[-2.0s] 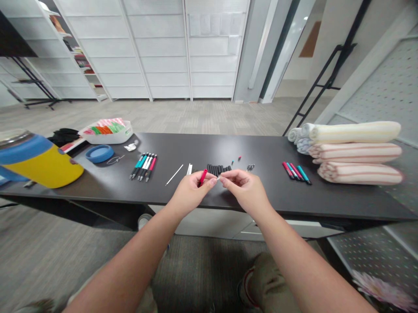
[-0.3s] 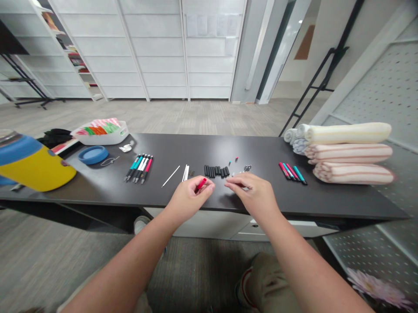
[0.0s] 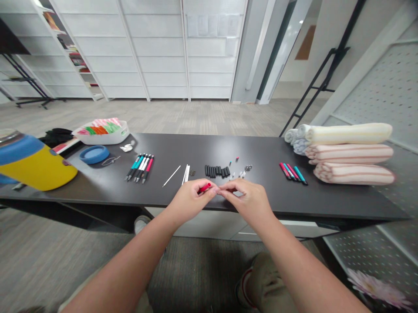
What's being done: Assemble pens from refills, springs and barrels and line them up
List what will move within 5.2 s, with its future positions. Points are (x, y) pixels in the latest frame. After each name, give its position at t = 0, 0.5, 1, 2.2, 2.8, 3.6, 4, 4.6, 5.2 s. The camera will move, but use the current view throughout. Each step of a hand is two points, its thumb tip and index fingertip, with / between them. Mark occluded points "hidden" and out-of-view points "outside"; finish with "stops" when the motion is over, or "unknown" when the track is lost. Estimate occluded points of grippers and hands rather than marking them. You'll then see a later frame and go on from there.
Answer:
red pen barrel: (204, 188) (201, 186) (201, 185) (202, 186) (202, 184) (202, 182) (207, 181) (210, 187) (203, 175)
small white plastic click piece: hidden hidden hidden hidden (227, 179) (215, 185) (219, 181) (219, 185) hidden
left hand: (217, 190)/(217, 194) (216, 190)/(216, 191) (215, 188)/(215, 189) (215, 189)/(215, 191) (215, 187)/(215, 190) (213, 184)/(212, 183) (212, 183)/(215, 184) (215, 189)/(221, 190) (204, 178)/(209, 180)
right hand: (218, 191)/(219, 193) (219, 191)/(218, 192) (231, 179)/(230, 179) (232, 177)/(232, 177) (228, 181)/(229, 181) (221, 188)/(220, 190) (225, 186)/(223, 187) (221, 186)/(218, 186) (222, 188)/(215, 182)

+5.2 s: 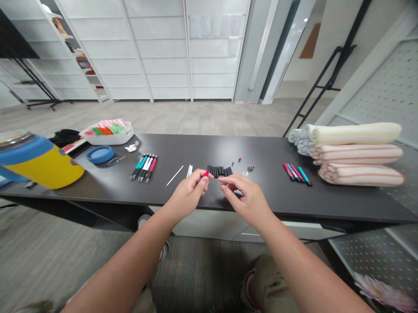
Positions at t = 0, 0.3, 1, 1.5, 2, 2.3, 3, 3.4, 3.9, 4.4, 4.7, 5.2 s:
red pen barrel: (206, 175) (170, 169) (170, 172) (213, 192) (212, 187) (213, 189) (211, 185) (212, 191) (214, 193) (213, 192) (213, 192) (201, 178)
white pen refill: (174, 176) (174, 176) (179, 167) (232, 183) (234, 170) (232, 170) (218, 179) (225, 187) (226, 187) (224, 187) (224, 187) (207, 170)
left hand: (207, 178)/(211, 180) (180, 172)/(175, 175) (174, 173)/(171, 178) (222, 192)/(219, 198) (218, 189)/(217, 194) (219, 191)/(218, 197) (215, 188)/(216, 194) (219, 193)/(220, 199) (221, 195)/(222, 202) (219, 194)/(218, 201) (220, 195)/(220, 201) (205, 180)/(210, 185)
right hand: (225, 188)/(218, 182) (222, 191)/(216, 190) (222, 190)/(216, 191) (225, 184)/(216, 185) (231, 193)/(230, 162) (224, 194)/(232, 162) (220, 201)/(213, 192) (224, 188)/(223, 189) (225, 187)/(225, 194) (224, 187)/(223, 194) (223, 187)/(222, 194) (215, 190)/(214, 184)

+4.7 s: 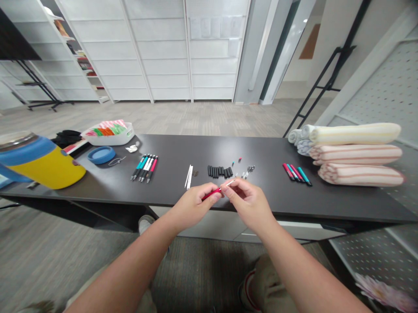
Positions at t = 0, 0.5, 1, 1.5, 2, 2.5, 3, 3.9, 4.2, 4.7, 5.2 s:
red pen barrel: (213, 192) (201, 178) (177, 179) (178, 180) (180, 179) (182, 175) (185, 179) (194, 182) (195, 183) stops
white pen refill: (224, 187) (207, 170) (177, 159) (179, 159) (182, 160) (184, 160) (196, 172) (202, 181) (203, 182) stops
left hand: (220, 195)/(220, 201) (205, 181)/(210, 185) (180, 166)/(186, 170) (182, 166)/(187, 172) (183, 167)/(188, 174) (186, 168)/(191, 175) (192, 179)/(194, 181) (196, 186)/(197, 185) stops
right hand: (223, 187)/(223, 194) (215, 190)/(214, 184) (197, 181)/(201, 172) (196, 177)/(199, 174) (202, 183)/(205, 181) (214, 191)/(218, 186) (218, 187)/(216, 189) (219, 184)/(216, 177) (219, 186)/(215, 177) (220, 185)/(217, 175) (216, 189)/(212, 179)

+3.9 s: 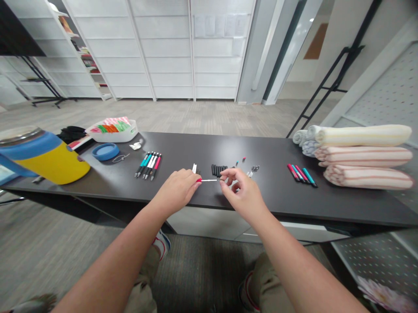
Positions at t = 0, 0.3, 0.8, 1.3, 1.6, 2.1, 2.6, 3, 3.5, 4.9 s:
red pen barrel: (198, 180) (199, 181) (199, 181) (200, 184) (200, 182) (188, 173) (189, 174) (193, 175) (196, 177) (204, 185)
white pen refill: (206, 180) (207, 181) (207, 181) (208, 184) (209, 182) (199, 165) (200, 167) (202, 171) (205, 174) hidden
small metal spring: (220, 179) (221, 180) (221, 180) (216, 184) (215, 182) (203, 161) (205, 163) (209, 168) (211, 173) hidden
left hand: (200, 184)/(200, 184) (200, 185)/(200, 184) (200, 185)/(200, 184) (202, 187)/(202, 186) (202, 186)/(203, 184) (194, 173)/(195, 175) (195, 174)/(196, 176) (197, 177)/(197, 177) (198, 180)/(198, 179) (204, 188)/(206, 186)
right hand: (224, 183)/(221, 176) (223, 185)/(220, 176) (224, 184)/(222, 174) (220, 188)/(216, 178) (218, 186)/(217, 177) (210, 180)/(211, 172) (212, 182)/(213, 182) (217, 183)/(218, 184) (221, 181)/(220, 182) (217, 186)/(214, 184)

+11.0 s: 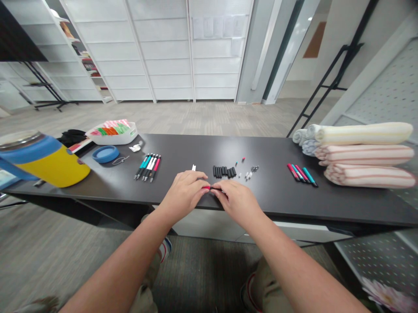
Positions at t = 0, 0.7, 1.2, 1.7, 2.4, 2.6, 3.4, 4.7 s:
red pen barrel: (206, 187) (208, 186) (205, 188) (205, 187) (193, 180) (194, 180) (194, 180) (199, 185)
black pen grip section: (217, 190) (218, 189) (217, 190) (217, 190) (207, 173) (207, 173) (208, 173) (215, 179)
left hand: (206, 189)/(209, 187) (205, 189)/(210, 185) (206, 189)/(209, 188) (206, 189)/(209, 187) (200, 179)/(200, 178) (200, 179)/(200, 179) (200, 180)/(201, 179) (206, 187)/(206, 185)
right hand: (213, 191)/(212, 190) (214, 190)/(212, 190) (213, 191)/(211, 189) (214, 191)/(211, 190) (239, 176)/(238, 166) (238, 178)/(235, 169) (236, 178)/(237, 168) (224, 181)/(228, 173)

